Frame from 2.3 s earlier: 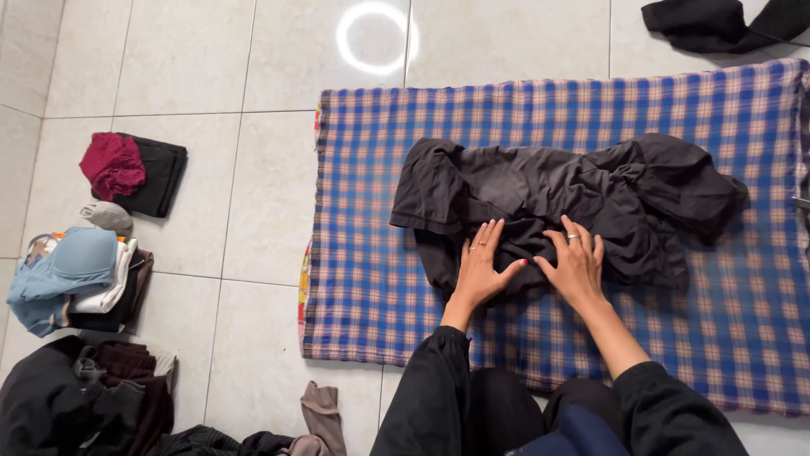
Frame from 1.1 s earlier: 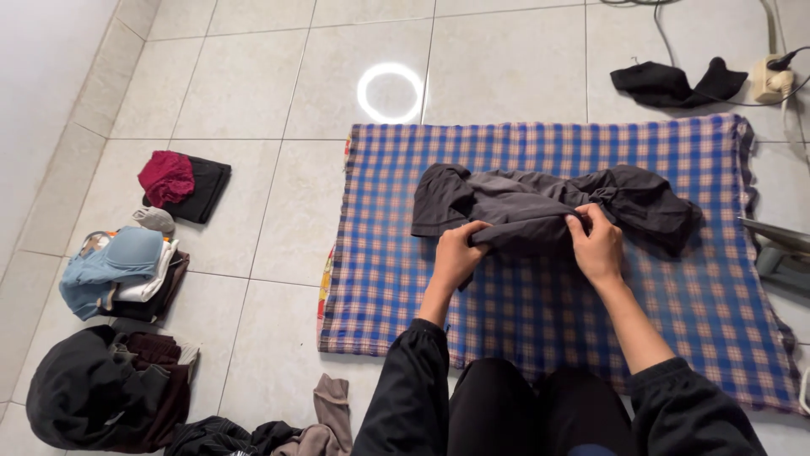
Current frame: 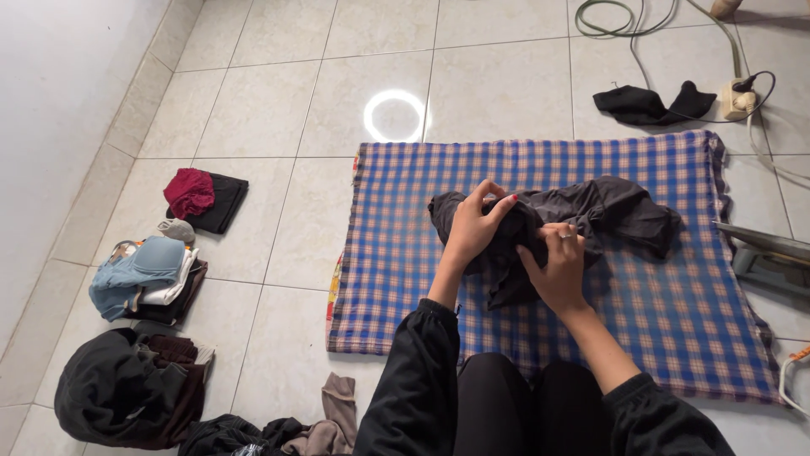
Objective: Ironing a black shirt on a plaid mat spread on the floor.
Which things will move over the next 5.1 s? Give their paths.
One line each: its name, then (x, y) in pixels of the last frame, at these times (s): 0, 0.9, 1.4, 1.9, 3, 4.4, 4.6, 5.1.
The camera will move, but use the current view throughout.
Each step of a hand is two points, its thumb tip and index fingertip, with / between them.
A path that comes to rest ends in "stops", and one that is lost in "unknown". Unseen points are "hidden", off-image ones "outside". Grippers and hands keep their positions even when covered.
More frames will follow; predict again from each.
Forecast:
black shirt: (547, 225) (542, 238) (543, 239) (542, 242) (540, 259) (543, 262) (537, 261) (538, 244)
left hand: (513, 198)/(502, 198) (507, 243)/(499, 252) (541, 261)/(542, 258) (532, 257)/(535, 256) (379, 221)/(388, 221) (504, 262)/(496, 260) (494, 241)/(489, 241) (480, 196)/(484, 205)
right hand: (519, 246)/(537, 236) (553, 225)/(553, 246) (565, 218)/(561, 240) (570, 218)/(566, 239) (706, 203)/(697, 219) (551, 249)/(553, 249) (559, 220)/(562, 223) (607, 160)/(603, 185)

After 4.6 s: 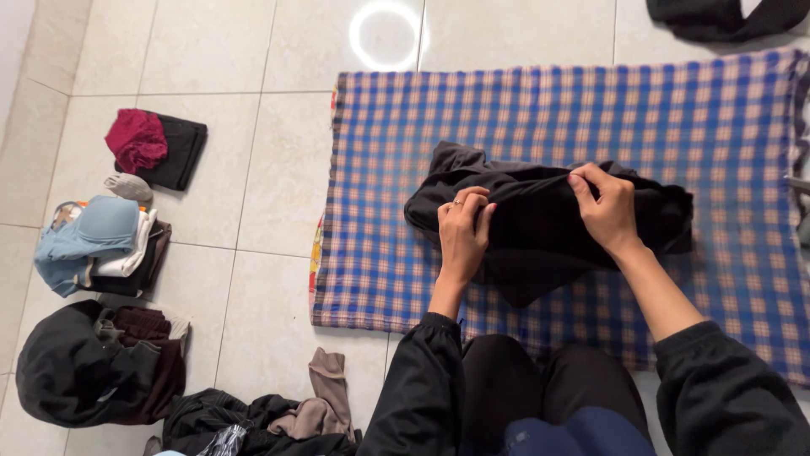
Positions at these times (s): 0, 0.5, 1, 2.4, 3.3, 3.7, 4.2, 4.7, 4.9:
black shirt: (542, 225) (543, 219) (551, 230) (550, 215) (563, 218) (556, 229) (558, 205) (553, 208) (554, 212)
left hand: (492, 204)/(486, 204) (473, 161)/(477, 170) (501, 151)/(499, 145) (496, 186)/(497, 178) (339, 183)/(361, 191) (400, 188)/(402, 184) (525, 207)/(512, 180) (508, 224)/(498, 224) (508, 247)/(499, 247)
right hand: (570, 175)/(573, 178) (641, 109)/(630, 141) (622, 149)/(619, 156) (625, 193)/(624, 190) outside (736, 197)/(729, 196) (560, 181)/(558, 154) (583, 166)/(588, 162) (613, 140)/(621, 140)

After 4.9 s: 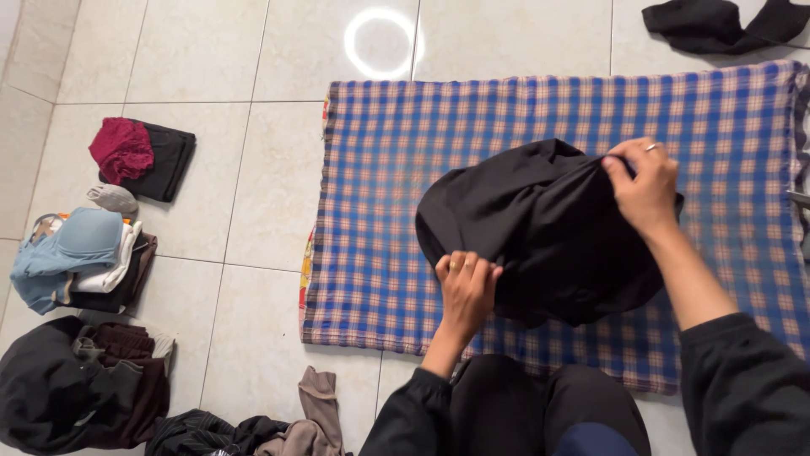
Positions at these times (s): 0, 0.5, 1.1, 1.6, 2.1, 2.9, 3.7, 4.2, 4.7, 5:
black shirt: (547, 232) (556, 238) (551, 231) (541, 243) (542, 240) (536, 250) (533, 248) (536, 245) (555, 237) (542, 253)
left hand: (500, 267)/(490, 267) (483, 326)/(479, 321) (527, 213)/(523, 207) (486, 188)/(491, 173) (455, 237)/(455, 239) (445, 237)/(476, 225) (419, 248)/(447, 228) (444, 228)/(438, 204) (443, 214)/(453, 214) (501, 217)/(514, 231)
right hand: (606, 159)/(614, 158) (661, 113)/(659, 118) (599, 139)/(605, 144) (602, 168)/(607, 165) (531, 265)/(542, 265) (541, 222)/(537, 203) (550, 242)/(553, 240) (598, 172)/(595, 167) (736, 147)/(732, 153) (626, 197)/(626, 201)

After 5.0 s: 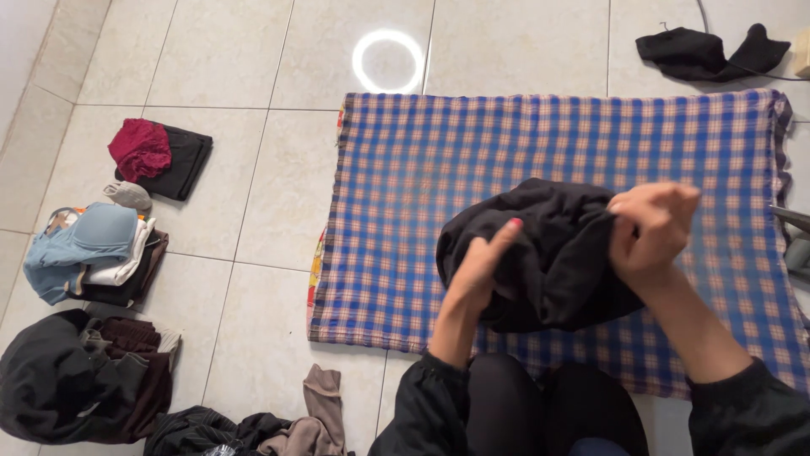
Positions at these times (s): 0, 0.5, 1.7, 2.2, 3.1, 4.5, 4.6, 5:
left hand: (508, 220)/(519, 235) (522, 222)/(524, 224) (496, 214)/(503, 216) (481, 215)/(489, 213) (498, 220)/(503, 222) (498, 225)/(487, 247) (497, 227)/(491, 244) (473, 215)/(483, 209)
right hand: (624, 199)/(625, 202) (602, 252)/(608, 264) (552, 237)/(555, 228) (701, 163)/(708, 175) (599, 146)/(596, 147) (565, 227)/(563, 220) (572, 214)/(572, 209) (714, 160)/(722, 152)

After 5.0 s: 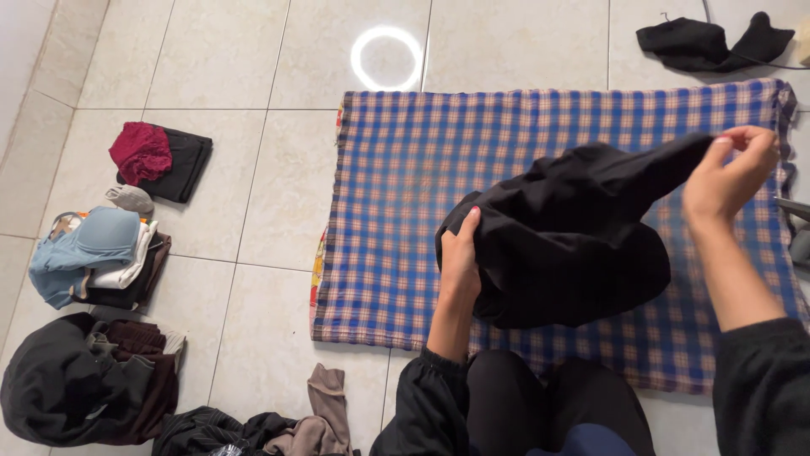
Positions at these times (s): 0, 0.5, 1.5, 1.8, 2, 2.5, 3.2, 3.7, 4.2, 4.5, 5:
black shirt: (557, 241) (546, 248) (558, 235) (556, 239) (542, 234) (529, 236) (553, 216) (547, 259) (549, 259) (554, 247) (555, 246)
left hand: (475, 211)/(484, 205) (508, 191)/(528, 191) (497, 244)/(495, 205) (530, 249)/(515, 244) (505, 214)/(511, 211) (449, 177)/(460, 167) (364, 183)/(377, 178) (479, 235)/(480, 233) (436, 207)/(421, 203) (529, 246)/(538, 235) (521, 257)/(529, 209)
right hand: (719, 151)/(726, 144) (533, 216)/(544, 196) (632, 111)/(626, 110) (576, 136)/(580, 101) (575, 174)/(583, 141) (542, 256)/(555, 237) (720, 139)/(715, 133) (591, 203)/(592, 195) (550, 252)/(552, 239) (560, 264)/(554, 257) (564, 267)/(563, 252)

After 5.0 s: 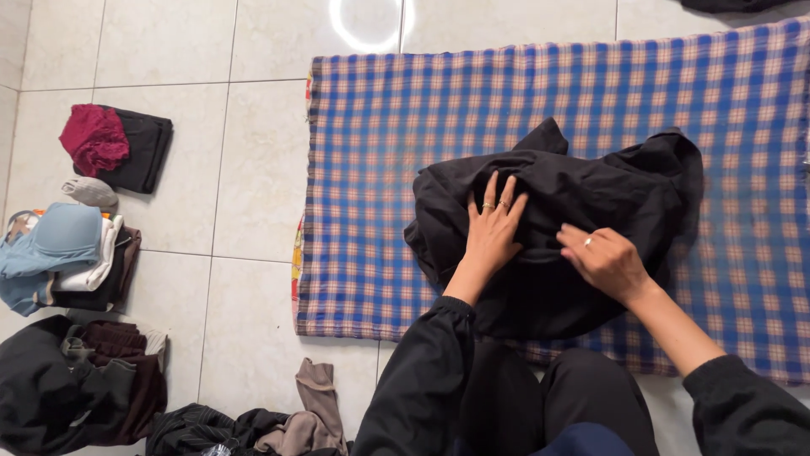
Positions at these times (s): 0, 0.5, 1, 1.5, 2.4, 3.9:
black shirt: (551, 234) (550, 237) (550, 259) (546, 267) (547, 263) (572, 223)
left hand: (513, 245)/(521, 192) (523, 213)/(520, 204) (525, 208)/(513, 202) (528, 234)/(521, 230) (475, 205)/(485, 210) (551, 202)/(532, 157)
right hand: (561, 258)/(559, 243) (562, 220)/(567, 218) (577, 191)/(574, 189) (598, 169)/(588, 171) (523, 217)/(530, 206) (601, 119)/(602, 124)

